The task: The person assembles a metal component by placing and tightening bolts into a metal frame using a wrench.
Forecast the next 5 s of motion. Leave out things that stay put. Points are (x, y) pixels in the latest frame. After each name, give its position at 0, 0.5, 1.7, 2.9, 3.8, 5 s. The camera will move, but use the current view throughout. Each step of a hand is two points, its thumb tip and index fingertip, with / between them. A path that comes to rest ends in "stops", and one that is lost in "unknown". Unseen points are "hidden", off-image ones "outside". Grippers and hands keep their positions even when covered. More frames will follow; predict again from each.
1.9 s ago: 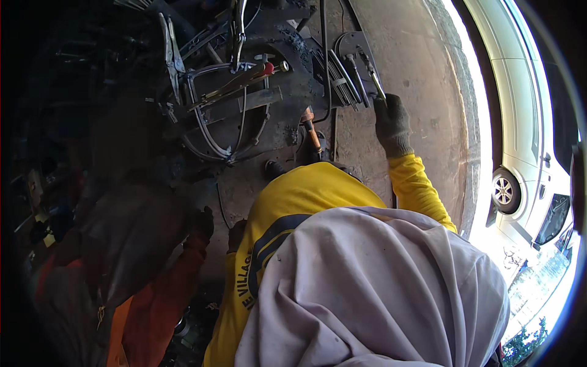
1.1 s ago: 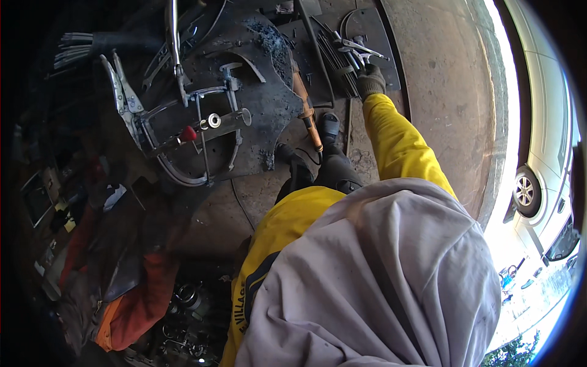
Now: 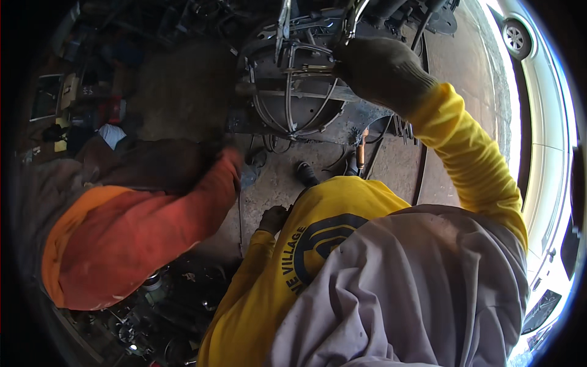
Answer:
brownish locking pliers with red knob: (318, 69) (307, 73) (403, 109) hidden hidden hidden
long chrome locking pliers: (351, 20) (351, 20) (351, 20) (352, 16) (443, 128) hidden
left hand: (289, 210)/(285, 214) (282, 224)/(281, 226) (276, 229)/(275, 228) (264, 207)/(264, 205) (434, 130)/(429, 114) (295, 95)/(279, 78)
right hand: (337, 67)/(343, 50) (334, 64)/(350, 61) (405, 115)/(412, 119) outside (424, 142)/(415, 133) (460, 22)/(462, 26)

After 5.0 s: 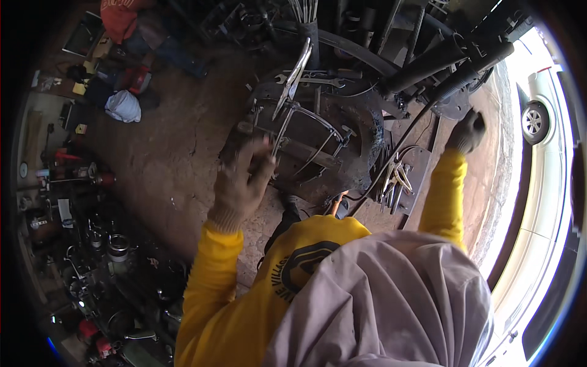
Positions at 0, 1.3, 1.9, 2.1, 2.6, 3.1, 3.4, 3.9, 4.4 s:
long-nose silver locking pliers: (293, 79) (404, 130) (473, 80) (448, 44) hidden hidden hidden hidden hidden
left hand: (275, 157)/(267, 137) (410, 84)/(377, 71) (233, 159)/(218, 132) (208, 203)/(197, 189) (225, 252)/(219, 249) (235, 240)/(230, 237) (245, 244)/(244, 245) (257, 274)/(257, 274) (238, 226)/(235, 222)
right hand: (469, 106)/(471, 109) (375, 166)/(395, 136) (480, 85)/(470, 91) (451, 48)/(448, 57) (455, 51)/(462, 53) (473, 129)/(477, 123) (344, 86)/(339, 77) (330, 79)/(326, 78) (335, 79)/(333, 77)

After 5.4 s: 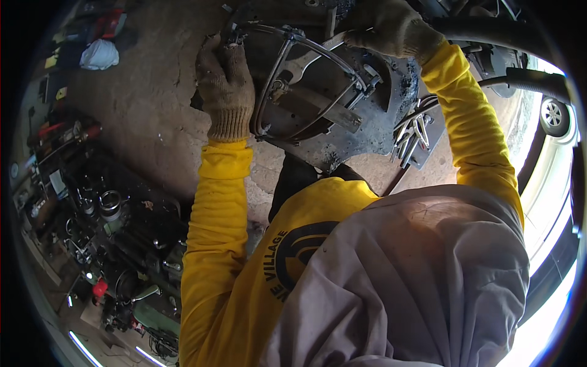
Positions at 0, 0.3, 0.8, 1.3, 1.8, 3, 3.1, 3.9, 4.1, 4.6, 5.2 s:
large open-end wrench: (316, 53) (306, 56) (303, 52) (282, 47) (322, 51) (300, 48) (298, 48) (323, 57) (324, 64) (321, 68) (280, 50)
left hand: (237, 45)/(215, 38) (241, 45)/(218, 35) (252, 50)/(240, 40) (244, 47)/(235, 39) (240, 49)/(231, 36) (247, 46)/(241, 36) (249, 44)/(243, 35) (234, 51)/(230, 35) (237, 49)/(231, 36) (237, 49)/(235, 35) (241, 55)/(240, 37)
right hand: (353, 38)/(357, 27) (335, 38)/(327, 14) (323, 30)/(288, 12) (258, 1)/outside (365, 33)/(369, 26) (309, 5)/(302, 4) (300, 2)/(294, 2) (362, 45)/(364, 34) (359, 59)/(350, 47) (359, 57)/(348, 50) (245, 5)/(237, 5)

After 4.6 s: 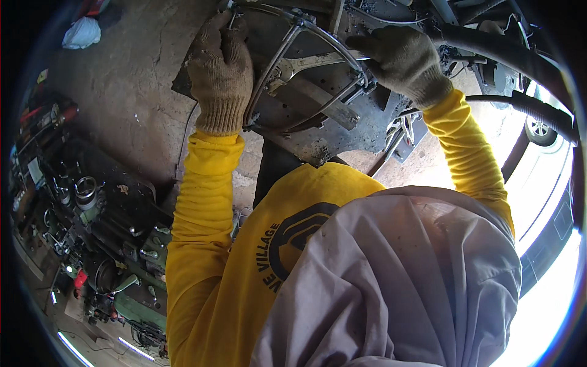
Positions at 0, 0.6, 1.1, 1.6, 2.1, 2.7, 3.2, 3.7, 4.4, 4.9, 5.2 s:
large open-end wrench: (323, 60) (279, 35) (332, 47) (328, 54) (270, 37) (328, 50) (281, 34) (332, 42) (290, 31) (329, 36) (324, 50)
right hand: (362, 52)/(351, 43) outside (379, 25)/(371, 18) (370, 41)/(354, 26) outside (377, 33)/(366, 22) outside (382, 23)/(375, 12) outside (379, 12)/(366, 2) (379, 38)/(372, 30)

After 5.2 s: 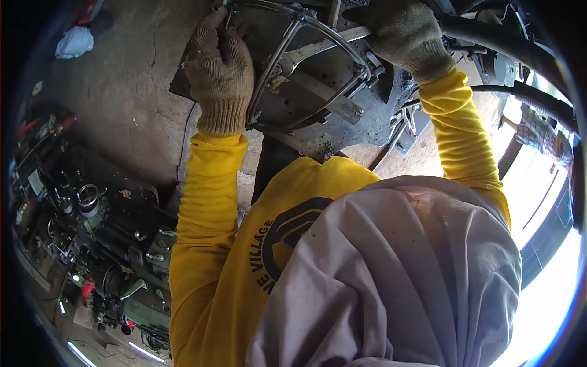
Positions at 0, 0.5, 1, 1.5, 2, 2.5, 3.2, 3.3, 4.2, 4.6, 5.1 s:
large open-end wrench: (324, 44) (269, 30) (329, 39) (295, 28) (321, 21) (324, 50) (325, 17) (337, 32) (276, 20) (332, 42) (284, 24)
right hand: (379, 31)/(372, 23) outside (379, 21)/(380, 12) outside outside (369, 37)/(359, 22) outside (377, 6)/outside outside (376, 27)/(374, 17) outside

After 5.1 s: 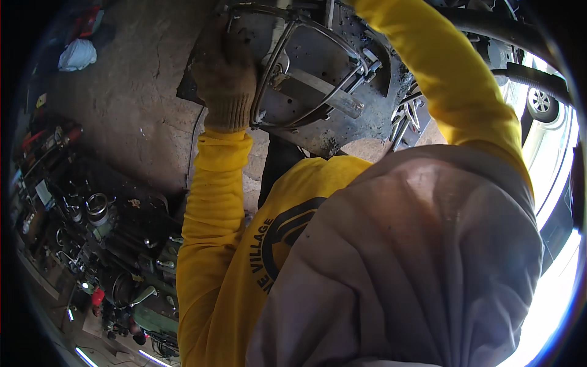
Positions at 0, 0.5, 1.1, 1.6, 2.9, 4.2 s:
large open-end wrench: (279, 29) (325, 25) (324, 53) (267, 29) (281, 10) outside
left hand: (229, 33)/(223, 19) (224, 40)/(218, 24) (229, 36)/(226, 19) (229, 35)/(227, 22) (228, 33)/(225, 18) (223, 177)/(219, 171)
right hand: outside (371, 8)/(368, 1) (370, 40)/(362, 30) outside outside (290, 75)/(271, 66)

